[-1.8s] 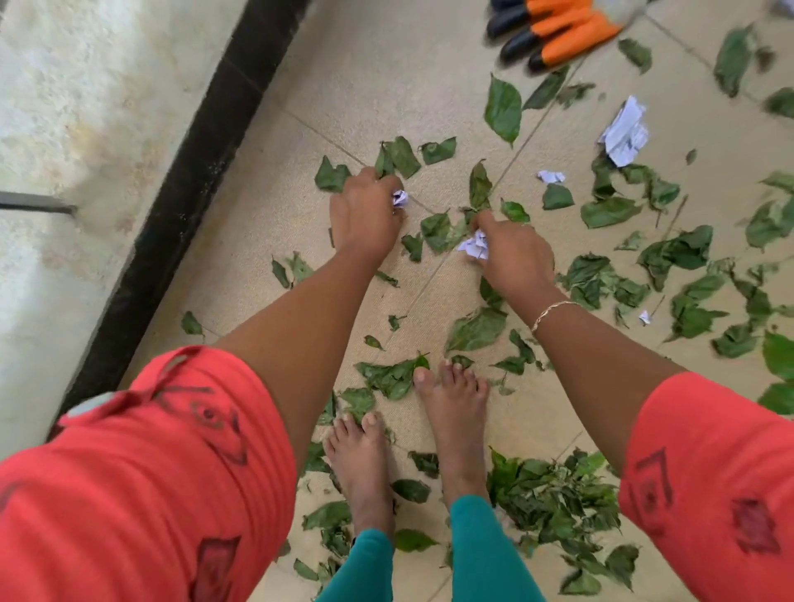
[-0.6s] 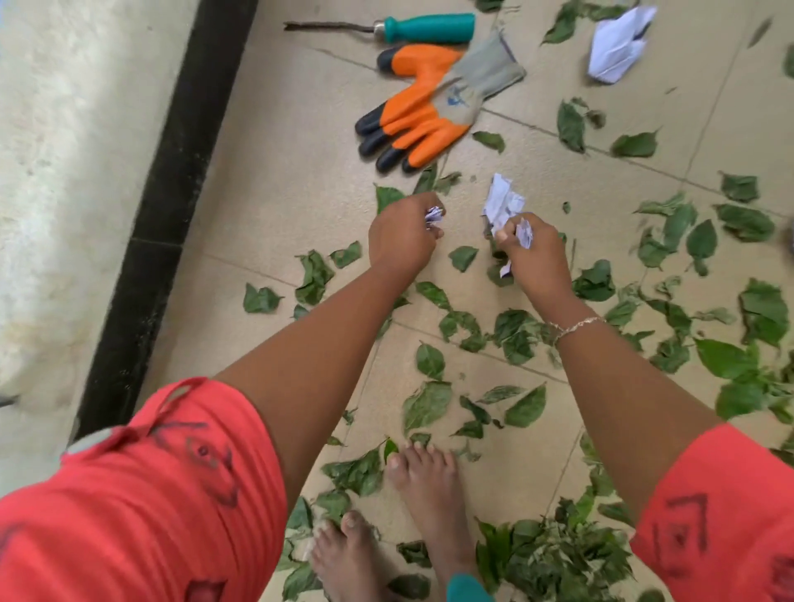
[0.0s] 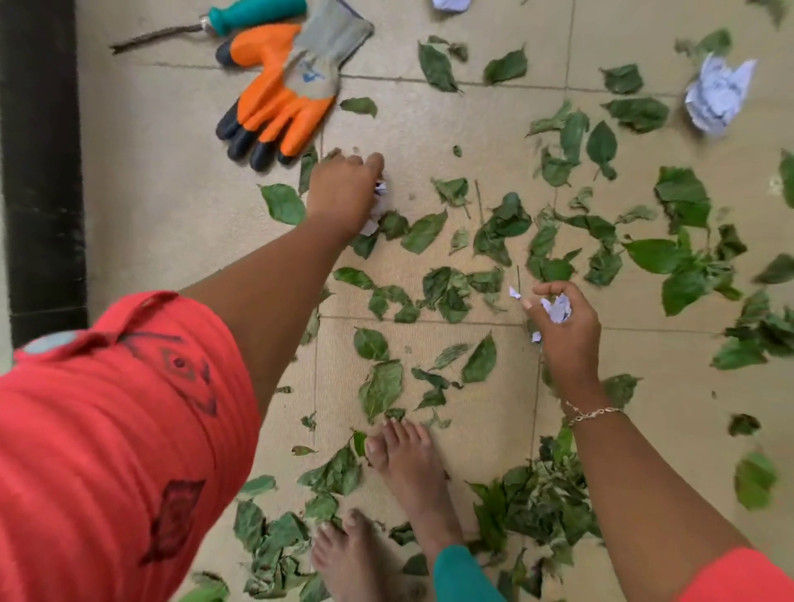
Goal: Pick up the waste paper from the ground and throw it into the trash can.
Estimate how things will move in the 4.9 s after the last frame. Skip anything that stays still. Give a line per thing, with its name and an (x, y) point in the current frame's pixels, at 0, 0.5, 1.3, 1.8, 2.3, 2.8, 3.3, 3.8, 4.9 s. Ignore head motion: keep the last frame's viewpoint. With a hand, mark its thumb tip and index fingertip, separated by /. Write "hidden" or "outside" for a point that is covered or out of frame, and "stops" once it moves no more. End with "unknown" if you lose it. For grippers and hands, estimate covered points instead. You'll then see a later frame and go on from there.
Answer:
bunch of paper scraps: (380, 189) (357, 205) hidden hidden hidden hidden hidden hidden hidden
small wad of white paper: (557, 308) (529, 300) hidden hidden hidden hidden hidden hidden hidden
left hand: (357, 182)/(366, 167) (350, 216)/(346, 208) unknown

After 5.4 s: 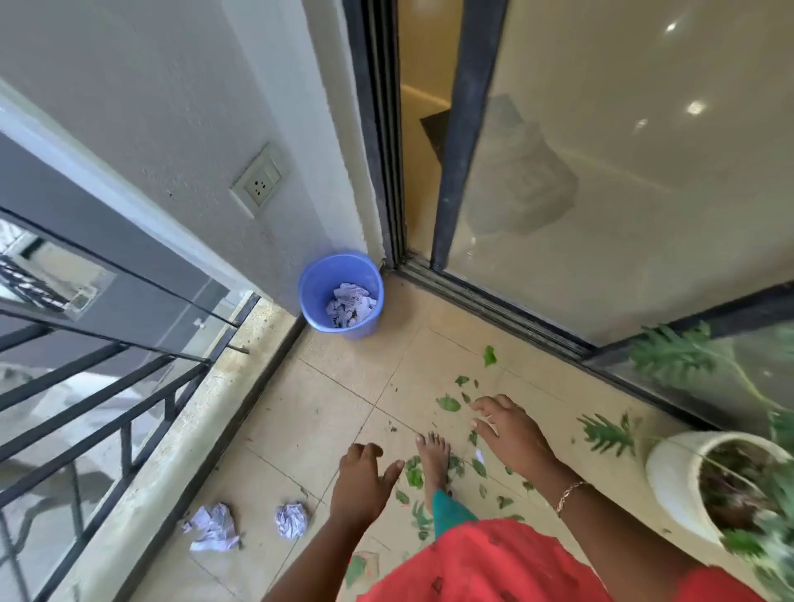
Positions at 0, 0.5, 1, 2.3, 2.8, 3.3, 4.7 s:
crumpled white paper: (544, 565) (544, 565) (544, 565) (544, 565) (552, 566) (547, 573) (480, 491)
red and white wrapper: (536, 434) (536, 434) (536, 434) (536, 434) (536, 434) (536, 434) (546, 488)
left hand: (399, 457)/(381, 447) outside outside outside outside/(547, 575) (540, 596)/(544, 570) (480, 474)/(479, 478)
right hand: (472, 415)/(471, 402) outside outside outside (617, 567)/(603, 555) (600, 547)/(600, 548) (556, 500)/(559, 499)

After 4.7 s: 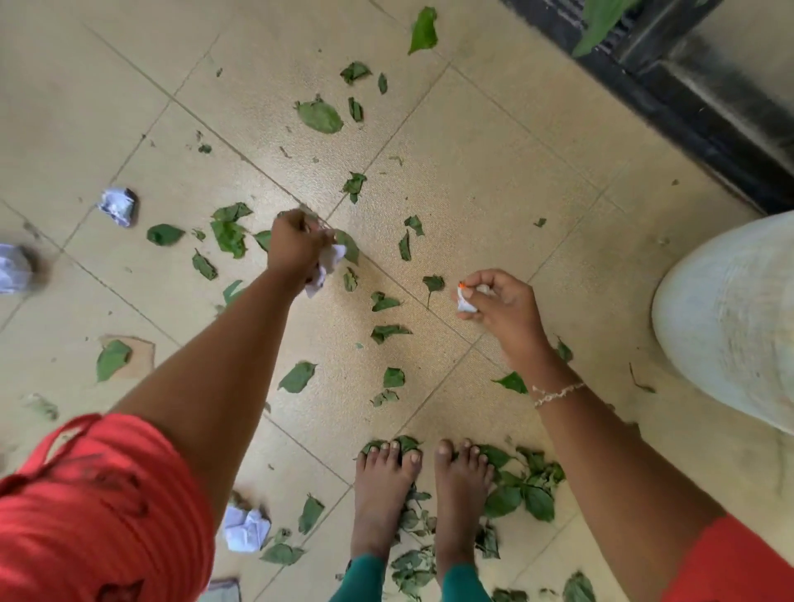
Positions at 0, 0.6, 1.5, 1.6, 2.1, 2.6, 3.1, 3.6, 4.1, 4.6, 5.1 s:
crumpled white paper: (325, 264) outside outside outside outside hidden hidden hidden hidden hidden hidden
red and white wrapper: (466, 298) (468, 224) outside outside stops
crumpled white paper: (246, 529) (246, 529) (246, 529) (246, 529) (246, 529) (246, 529) (246, 529) (246, 529) (246, 529) (239, 521) (83, 542)
left hand: (328, 230)/(317, 233) outside unknown
right hand: (462, 293)/(465, 288) (426, 29)/outside unknown

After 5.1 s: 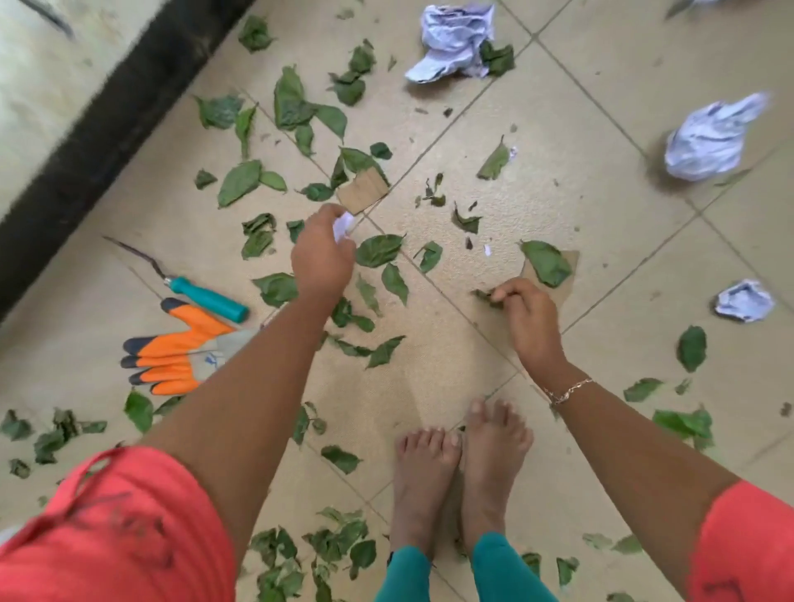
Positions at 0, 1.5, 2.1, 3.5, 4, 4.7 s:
crumpled white paper: (342, 226) (383, 277) (409, 283) outside outside hidden
small cardboard piece: (362, 190) (402, 246) (435, 249) hidden hidden hidden
larger cardboard piece: (552, 278) (549, 244) (530, 271) outside outside outside
left hand: (341, 235)/(339, 211) (378, 250)/(380, 247) (411, 254)/(420, 256) unknown
right hand: (512, 301)/(490, 299) (557, 249)/(542, 238) (542, 269)/(528, 271) unknown

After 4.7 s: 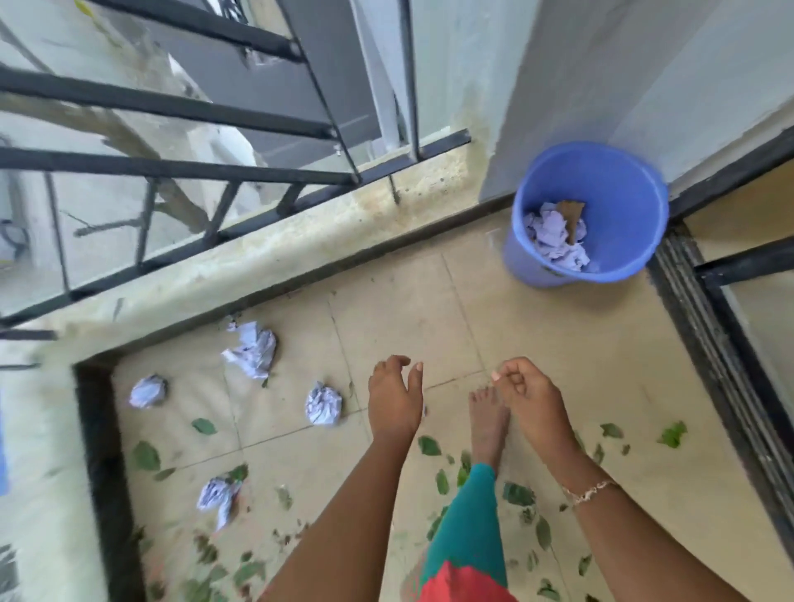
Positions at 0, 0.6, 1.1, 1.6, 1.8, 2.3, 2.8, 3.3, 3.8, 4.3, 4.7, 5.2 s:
crumpled paper ball: (324, 405) (324, 405) (329, 404) (238, 408) (233, 399) (245, 408) (405, 332) (556, 227) (554, 216) hidden hidden hidden
small crumpled paper: (411, 414) (411, 414) (409, 411) hidden hidden hidden (531, 336) (637, 235) (630, 194) hidden hidden hidden
large crumpled paper: (252, 351) (252, 351) (252, 351) (249, 350) (271, 353) (335, 372) (535, 301) (580, 240) stops
left hand: (414, 365)/(407, 364) (304, 449)/(292, 431) (332, 418)/(323, 390) (254, 416)/(229, 400) (249, 409)/(223, 392) (263, 428)/(241, 389) (432, 354)/(397, 314) (608, 247)/(544, 220) (546, 266)/(494, 214) (363, 381)/(322, 355) (198, 533)/(171, 515) (228, 518)/(190, 509)
right hand: (491, 377)/(494, 380) (401, 440)/(396, 438) (410, 416)/(406, 412) (251, 361)/(232, 336) (270, 369)/(268, 357) (311, 403)/(307, 392) (514, 326)/(529, 315) (618, 218)/(650, 200) (636, 159)/(660, 157) (443, 304)/(440, 287) (238, 459)/(234, 457) (279, 485)/(275, 486)

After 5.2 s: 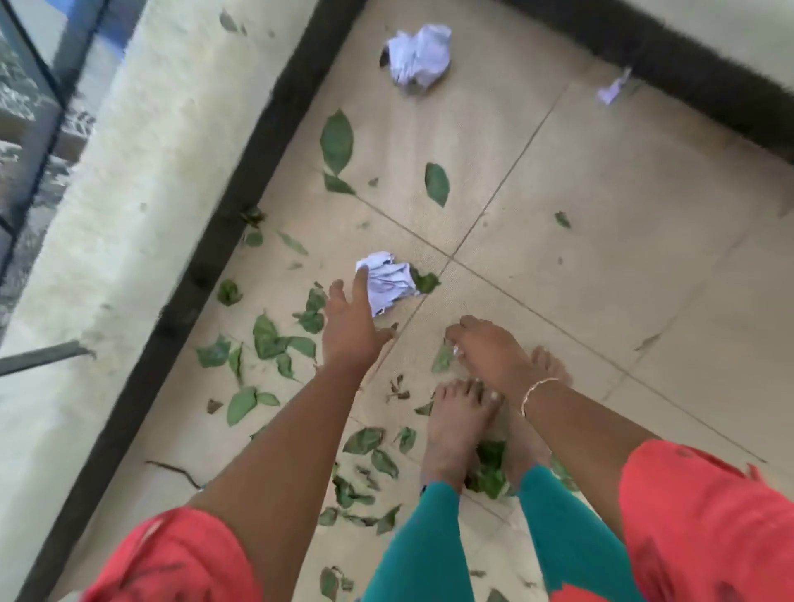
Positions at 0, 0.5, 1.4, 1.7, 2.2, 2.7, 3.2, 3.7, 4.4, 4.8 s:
crumpled lined paper: (386, 281) (384, 270) (336, 280) (400, 257) outside hidden hidden hidden hidden hidden
left hand: (393, 324)/(357, 266) (388, 283)/(369, 253) (353, 292)/(321, 270) (424, 285)/(383, 242) outside outside outside outside outside outside
right hand: (469, 349)/(456, 340) (442, 297)/(428, 293) (446, 281)/(425, 278) (596, 381)/(575, 356) outside outside outside outside outside outside

